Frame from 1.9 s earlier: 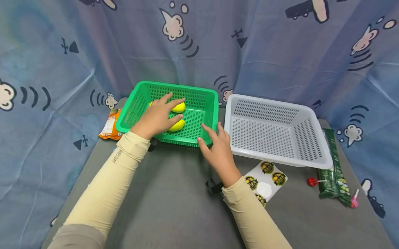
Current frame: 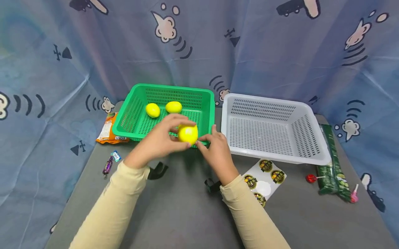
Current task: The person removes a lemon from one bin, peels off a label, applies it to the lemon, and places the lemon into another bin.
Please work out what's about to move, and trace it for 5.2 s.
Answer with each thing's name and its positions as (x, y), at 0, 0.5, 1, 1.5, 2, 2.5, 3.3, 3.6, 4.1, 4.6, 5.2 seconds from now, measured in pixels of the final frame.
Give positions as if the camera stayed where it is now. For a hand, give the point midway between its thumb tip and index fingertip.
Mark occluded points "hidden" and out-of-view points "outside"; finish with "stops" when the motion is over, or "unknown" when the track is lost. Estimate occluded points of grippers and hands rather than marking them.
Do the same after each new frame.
yellow lemon: (188, 134) (190, 172) (184, 172) stops
white label sheet: (257, 187) (257, 187) (250, 191) (249, 186) (245, 178) (244, 181) (243, 180) (243, 180) (243, 181) stops
round black and yellow label: hidden hidden (238, 192) (232, 187) (231, 176) (230, 177) (232, 176) (231, 173) (231, 176) (235, 172) (234, 170)
round black and yellow label: (250, 182) (250, 182) (249, 180) (244, 176) (246, 169) (242, 171) (242, 167) (243, 167) (242, 173) hidden hidden
round black and yellow label: (259, 200) (259, 200) (255, 198) (245, 196) (239, 189) (243, 189) (244, 187) (243, 187) (239, 191) stops
left hand: (200, 135) (203, 175) (240, 195) (235, 187) (234, 173) (234, 175) (233, 173) (231, 171) (231, 172) (231, 172) (197, 168)
right hand: (204, 142) (205, 141) (258, 160) (255, 179) (244, 176) (242, 175) (237, 178) (239, 177) (239, 174) (245, 173) (246, 170)

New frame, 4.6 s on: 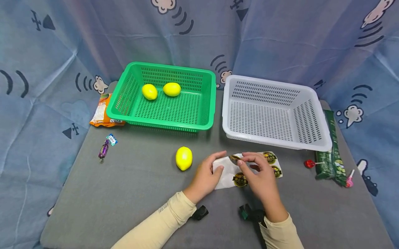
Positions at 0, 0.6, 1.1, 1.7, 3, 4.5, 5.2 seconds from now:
yellow lemon: (184, 158) (184, 158) (187, 156) (187, 157) (189, 156) (206, 157) (205, 158)
round black and yellow label: (236, 160) (235, 158) (231, 151) (236, 150) (229, 162) (211, 161) (207, 160)
left hand: (231, 159) (197, 155) (199, 154) (199, 155) (200, 152) (213, 151) (208, 148)
right hand: (246, 161) (246, 158) (242, 153) (249, 153) (240, 162) (223, 159) (228, 153)

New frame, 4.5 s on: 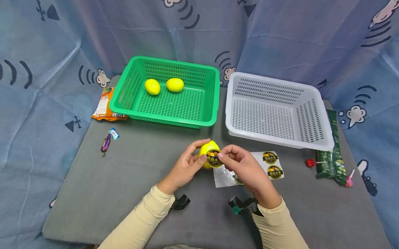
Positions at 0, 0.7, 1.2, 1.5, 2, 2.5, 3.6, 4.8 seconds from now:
yellow lemon: (209, 154) (208, 155) (209, 155) (209, 155) (205, 155) (206, 134) (260, 106) (260, 106)
yellow lemon: (153, 86) (153, 86) (153, 86) (153, 86) (153, 86) (153, 86) (153, 86) (175, 86)
round black and yellow label: (214, 158) (210, 158) (209, 154) (211, 152) (207, 155) (211, 134) (265, 109) (265, 109)
left hand: (216, 148) (212, 146) (213, 144) (211, 145) (209, 149) (214, 128) (205, 123) (188, 98)
right hand: (226, 157) (231, 150) (215, 146) (211, 147) (208, 148) (283, 133) (264, 120) (205, 123)

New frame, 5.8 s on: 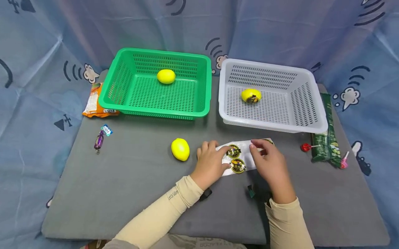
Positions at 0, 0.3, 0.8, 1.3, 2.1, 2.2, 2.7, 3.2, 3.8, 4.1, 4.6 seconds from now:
yellow lemon: (180, 149) (180, 149) (180, 149) (180, 149) (184, 141) (190, 143) (197, 152) (194, 149) (199, 149) (200, 154) (203, 135)
round black and yellow label: (233, 151) (233, 152) (234, 152) (234, 151) (208, 149) (206, 149) (200, 153) (196, 149) (200, 148) (200, 153) (205, 131)
left hand: (237, 156) (236, 156) (238, 152) (235, 145) (197, 141) (201, 143) (204, 146) (199, 141) (200, 141) (204, 144) (209, 125)
right hand: (256, 142) (247, 152) (246, 151) (247, 152) (222, 153) (219, 153) (214, 155) (211, 149) (206, 146) (201, 147) unknown

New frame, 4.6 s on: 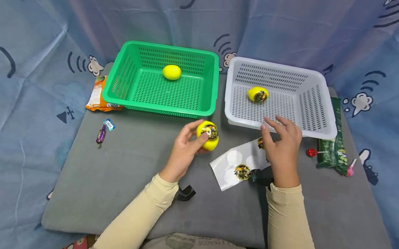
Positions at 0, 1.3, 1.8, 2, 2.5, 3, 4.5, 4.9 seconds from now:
yellow lemon: (208, 136) (273, 104) stops
yellow lemon: (171, 72) (171, 72) (172, 75) (172, 75) (179, 123) (201, 146) (196, 150) (197, 150)
white label sheet: (244, 163) (244, 163) (244, 163) (244, 163) (244, 163) (244, 163) (235, 159) (237, 171)
round black and yellow label: (210, 132) (271, 100) stops
round black and yellow label: (243, 172) (243, 172) (243, 172) (243, 172) (243, 172) (243, 172) (246, 163) (249, 155)
left hand: (214, 126) (193, 83) (183, 77) (184, 76) (194, 120) (227, 147) (244, 149) (211, 147)

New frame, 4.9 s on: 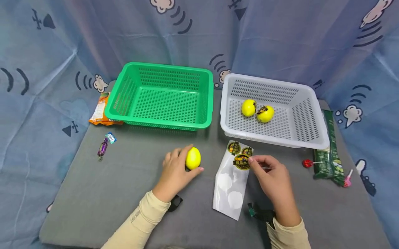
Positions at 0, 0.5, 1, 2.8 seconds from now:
yellow lemon: (193, 158) (201, 151) (202, 152) (194, 150)
round black and yellow label: (242, 162) (204, 152) (205, 153) (196, 148)
left hand: (206, 156) (210, 152) (206, 148) (197, 146)
right hand: (255, 159) (218, 149) (219, 151) (270, 132)

